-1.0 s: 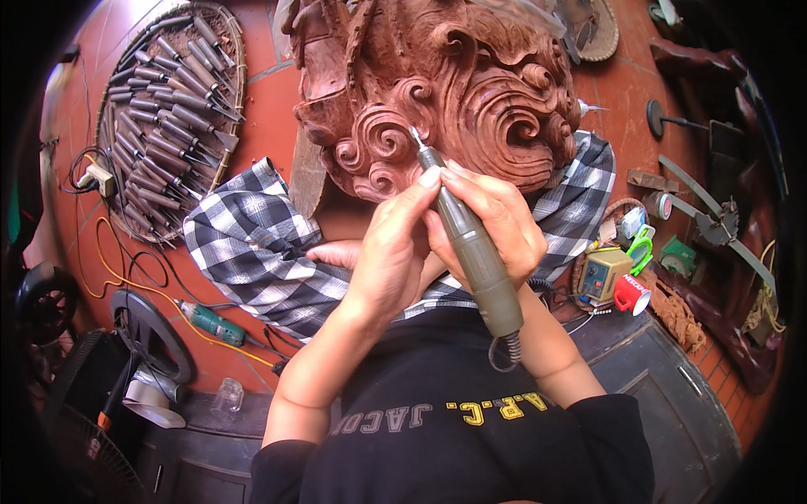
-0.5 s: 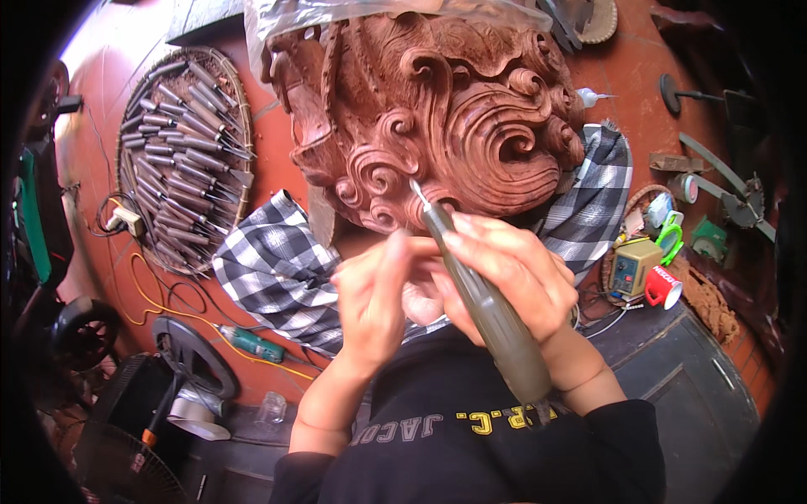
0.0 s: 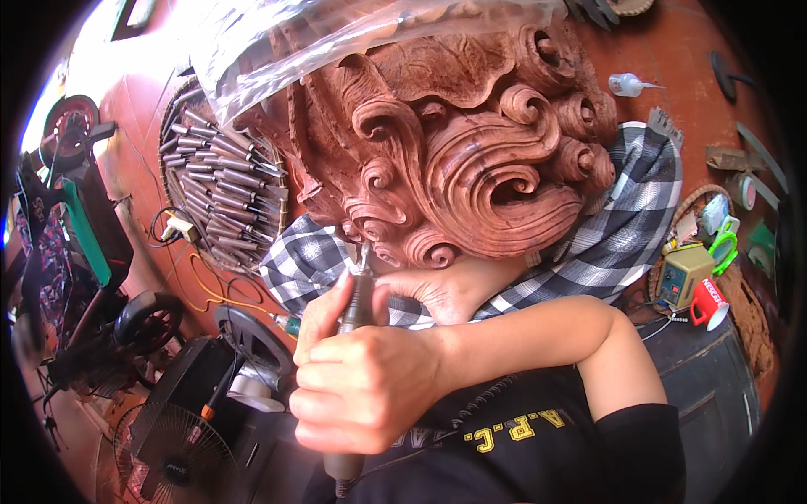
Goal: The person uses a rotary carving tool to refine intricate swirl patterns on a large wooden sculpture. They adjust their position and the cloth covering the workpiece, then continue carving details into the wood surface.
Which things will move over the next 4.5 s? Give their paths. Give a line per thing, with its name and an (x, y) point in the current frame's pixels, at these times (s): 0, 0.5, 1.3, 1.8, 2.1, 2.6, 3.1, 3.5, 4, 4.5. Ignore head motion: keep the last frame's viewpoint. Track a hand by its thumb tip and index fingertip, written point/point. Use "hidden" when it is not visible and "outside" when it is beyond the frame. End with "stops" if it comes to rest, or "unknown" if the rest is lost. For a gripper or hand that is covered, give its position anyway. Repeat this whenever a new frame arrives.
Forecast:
gray-green rotary carving tool: (352, 372) (358, 358) (342, 352) (335, 350) (347, 349) (328, 348) (369, 342) (338, 333) (384, 374) (503, 372)
left hand: (394, 305)/(341, 288) (404, 273)/(374, 256) (389, 246)/(353, 260) (379, 248)/(344, 247) (393, 252)/(357, 253) (377, 247)/(340, 253) (406, 267)/(374, 247) (384, 248)/(342, 247) (354, 280)/(337, 291) (478, 324)/(471, 311)
right hand: (324, 428)/(342, 416) (331, 403)/(342, 391) (319, 398)/(322, 383) (308, 390)/(310, 373) (310, 387)/(325, 372) (311, 388)/(312, 376) (344, 374)/(343, 365) (321, 367)/(319, 360) (332, 390)/(320, 362) (464, 356)/(467, 348)

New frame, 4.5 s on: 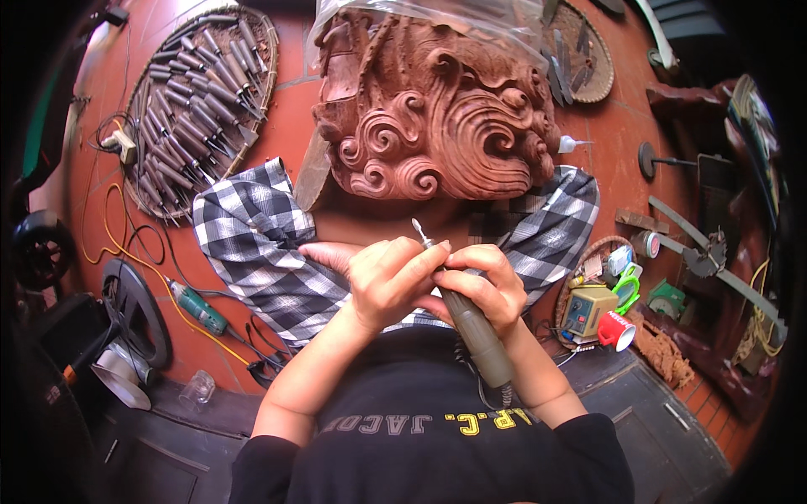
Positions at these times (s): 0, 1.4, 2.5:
gray-green rotary carving tool: (465, 314) (456, 322) (445, 316)
left hand: (439, 270)/(445, 242) (409, 286)/(432, 272) (400, 272)/(435, 259)
right hand: (422, 302)/(439, 276) (571, 316)/(575, 328) (574, 316)/(577, 330)

